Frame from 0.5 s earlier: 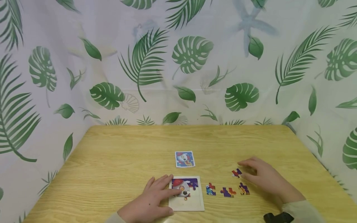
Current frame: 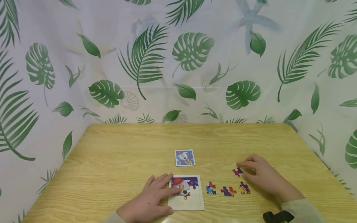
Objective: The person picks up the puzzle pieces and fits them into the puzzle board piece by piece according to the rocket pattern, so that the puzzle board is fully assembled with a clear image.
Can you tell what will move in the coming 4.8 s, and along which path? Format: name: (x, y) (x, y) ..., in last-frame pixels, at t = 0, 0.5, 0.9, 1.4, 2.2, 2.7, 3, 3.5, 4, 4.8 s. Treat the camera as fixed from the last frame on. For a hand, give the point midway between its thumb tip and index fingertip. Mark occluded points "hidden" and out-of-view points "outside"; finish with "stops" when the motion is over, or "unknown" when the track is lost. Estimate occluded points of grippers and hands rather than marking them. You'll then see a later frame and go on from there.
red and purple puzzle piece: (238, 172) (237, 173) (237, 173) (238, 173) (223, 174) (199, 186) (195, 188) stops
right hand: (239, 165) (239, 166) (240, 168) (241, 170) (228, 171) (206, 181) (203, 185) stops

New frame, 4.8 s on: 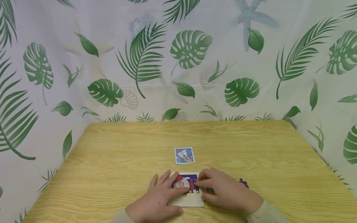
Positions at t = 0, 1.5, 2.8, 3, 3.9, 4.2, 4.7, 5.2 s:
blue and red puzzle piece: (210, 190) (210, 186) (206, 185) (202, 185) (176, 196) stops
right hand: (201, 183) (216, 180) (212, 180) (209, 180) (185, 189) stops

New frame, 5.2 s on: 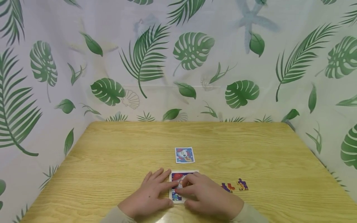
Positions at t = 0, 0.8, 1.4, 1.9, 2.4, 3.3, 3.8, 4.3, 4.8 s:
purple and orange puzzle piece: (228, 187) (228, 187) (228, 187) (227, 187) (226, 187) (226, 186) (222, 185) (207, 189) (188, 195)
right hand: (184, 189) (210, 177) (234, 172) (230, 180) (230, 182) (230, 181) (225, 180) (212, 184) (195, 188)

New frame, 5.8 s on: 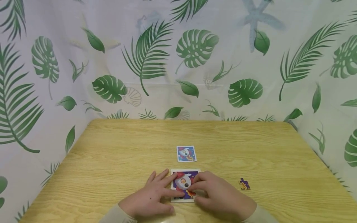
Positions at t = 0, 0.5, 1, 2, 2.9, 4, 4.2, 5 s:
purple and yellow puzzle piece: (244, 184) (244, 184) (244, 184) (243, 184) (244, 183) (214, 188) (205, 190) (196, 193)
right hand: (196, 187) (197, 187) (206, 178) (241, 176) (244, 180) (218, 183) (209, 185) (203, 186)

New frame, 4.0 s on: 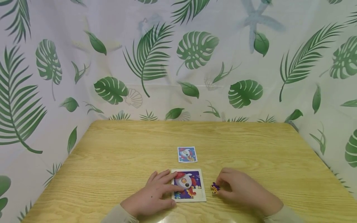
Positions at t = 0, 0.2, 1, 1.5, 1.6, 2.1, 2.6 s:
purple and yellow puzzle piece: (215, 188) (206, 191) (197, 193) stops
left hand: (186, 189) (186, 189) (188, 189) (196, 196) stops
right hand: (219, 184) (210, 185) (203, 187) stops

